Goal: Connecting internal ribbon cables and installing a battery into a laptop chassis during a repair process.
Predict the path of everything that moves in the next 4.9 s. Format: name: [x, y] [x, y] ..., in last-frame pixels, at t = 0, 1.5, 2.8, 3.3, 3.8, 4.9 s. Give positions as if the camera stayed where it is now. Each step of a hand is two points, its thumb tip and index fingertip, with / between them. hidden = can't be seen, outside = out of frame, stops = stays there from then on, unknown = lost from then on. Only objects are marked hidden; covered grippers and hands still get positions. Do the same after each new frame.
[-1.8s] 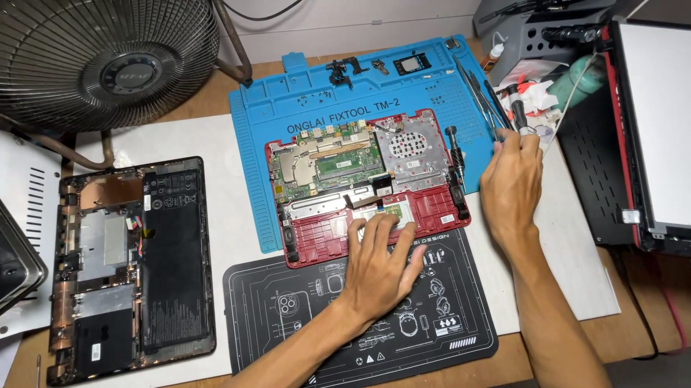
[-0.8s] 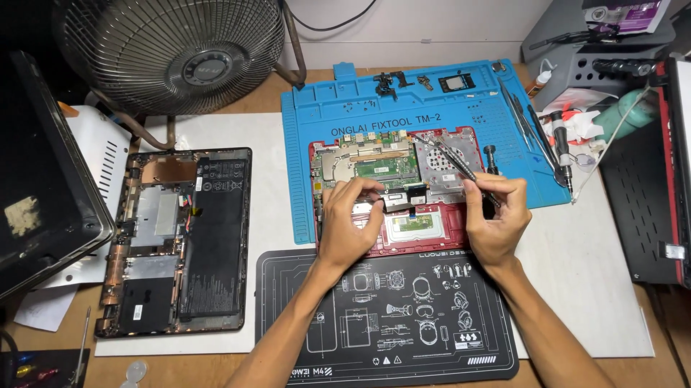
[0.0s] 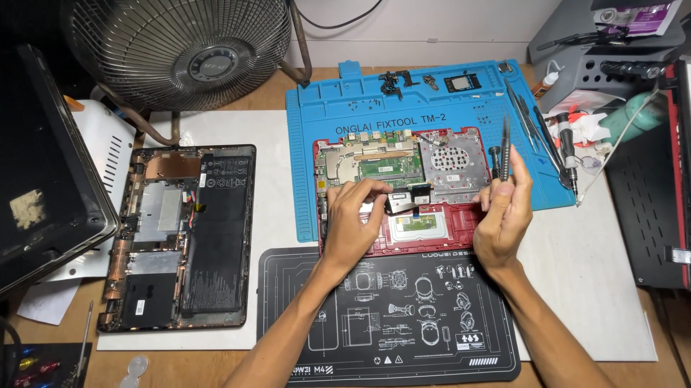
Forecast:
metal tweezers: [504, 153] [420, 195] [416, 201] stops
left hand: [384, 199]/[393, 192] [381, 195]/[391, 189] [365, 203]/[384, 202] [367, 204]/[384, 200] stops
right hand: [509, 186]/[509, 152] [435, 204]/[412, 194] [424, 210]/[416, 207] stops

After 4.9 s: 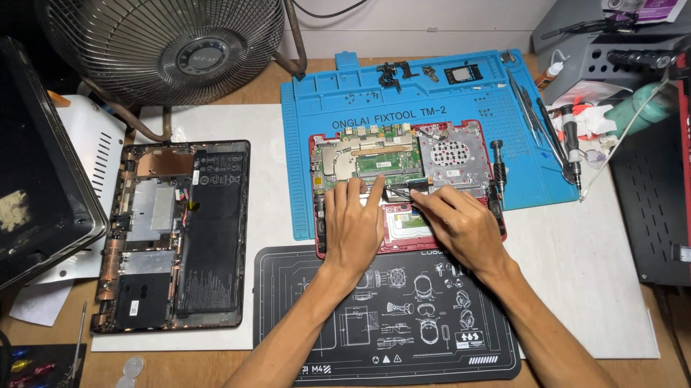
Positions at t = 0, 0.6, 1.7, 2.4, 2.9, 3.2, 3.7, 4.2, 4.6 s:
left hand: [370, 202]/[384, 181] [374, 203]/[385, 187] [375, 203]/[385, 187] [375, 203]/[385, 188] [375, 203]/[385, 187] [375, 203]/[385, 187] [376, 203]/[384, 194] stops

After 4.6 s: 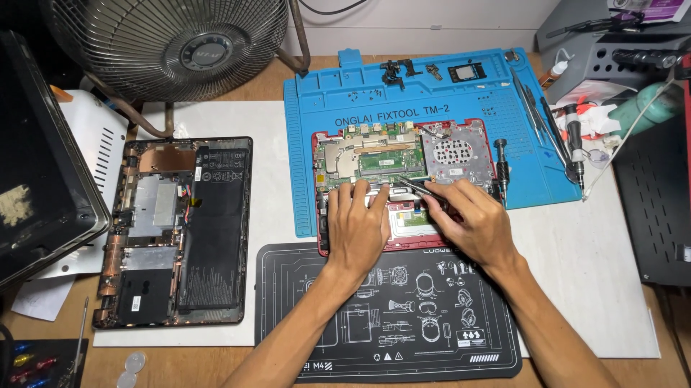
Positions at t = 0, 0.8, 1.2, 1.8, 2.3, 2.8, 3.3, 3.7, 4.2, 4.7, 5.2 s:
metal tweezers: [430, 193] [465, 164] [531, 134] [511, 143] [515, 162] stops
left hand: [376, 201]/[387, 192] [398, 215]/[410, 198] [407, 222]/[419, 199] [407, 222]/[418, 200] [406, 220]/[416, 205] [406, 220]/[415, 207] [391, 208]/[401, 187] [389, 209]/[399, 183] [390, 210]/[400, 184] [391, 211]/[400, 186] [389, 209]/[395, 191]
right hand: [425, 197]/[424, 189] [470, 176]/[465, 160] [535, 161]/[527, 152] [519, 160]/[515, 151] [457, 180]/[450, 176] [449, 187]/[442, 184] [447, 184]/[442, 176] [449, 184]/[444, 179] [447, 185]/[443, 182] [448, 183]/[444, 181] [439, 183]/[432, 180]

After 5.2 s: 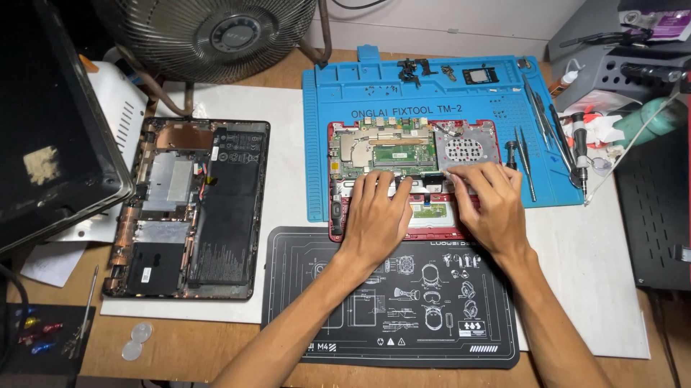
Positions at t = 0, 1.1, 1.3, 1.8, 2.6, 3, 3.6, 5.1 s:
flat black laptop battery: [229, 209] [231, 200] [232, 198] [212, 188] [346, 151] [430, 164] [422, 203] [427, 207]
left hand: [402, 199]/[409, 183] [261, 227]/[228, 205] [261, 227]/[229, 206] [245, 228]/[211, 202] [344, 173]/[308, 149] [354, 159]/[356, 150] [357, 186]/[341, 199] [351, 184]/[351, 185]
right hand: [452, 176]/[446, 173] [240, 139]/[262, 129] [234, 139]/[255, 131] [211, 118]/[214, 110] [400, 210]/[396, 179] [486, 177]/[495, 149] [490, 176]/[498, 167] [508, 170]/[501, 167]

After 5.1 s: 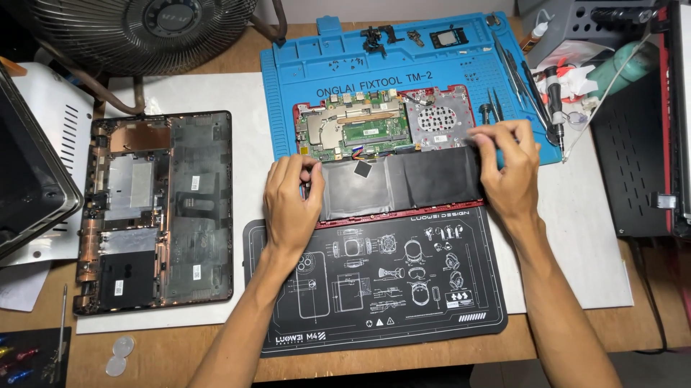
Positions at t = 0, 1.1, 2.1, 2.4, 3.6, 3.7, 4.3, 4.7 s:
black and silver precision screwdriver: [486, 115] [507, 124] [406, 99] [330, 55] [483, 95] [496, 109] [494, 116] [494, 117]
left hand: [317, 168]/[317, 169] [351, 182]/[354, 180] [282, 78]/[291, 74] [285, 81]/[290, 69] [371, 72]/[377, 72] [400, 91]/[409, 91] [444, 124]/[449, 116] [444, 122]/[450, 115]
right hand: [479, 136]/[471, 133] [507, 136]/[506, 112] [392, 107]/[399, 90] [319, 66]/[321, 48] [470, 99]/[476, 84] [485, 111]/[491, 96] [492, 119]/[494, 105] [492, 120]/[494, 106]

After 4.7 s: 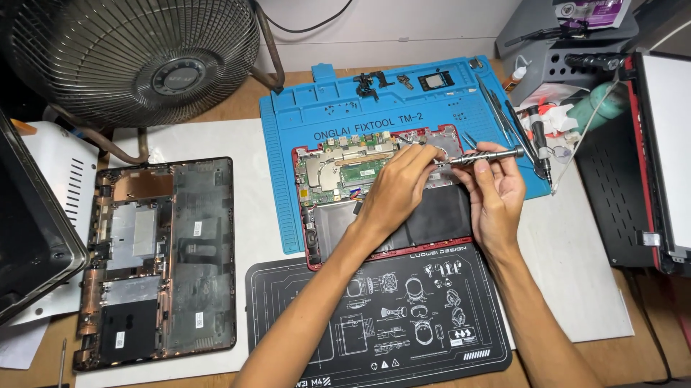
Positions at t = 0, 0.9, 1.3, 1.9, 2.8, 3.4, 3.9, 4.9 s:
black and silver precision screwdriver: [483, 157] [487, 159] [531, 160] [495, 172] stops
left hand: [436, 165]/[442, 159] [448, 172]/[451, 139] [458, 209]/[468, 199] stops
right hand: [481, 161]/[482, 147] [483, 163]/[491, 141] [513, 169]/[558, 146] [491, 177]/[518, 155] [479, 179]/[514, 158] [483, 179]/[514, 156] [492, 176]/[517, 152] [492, 177]/[514, 153]

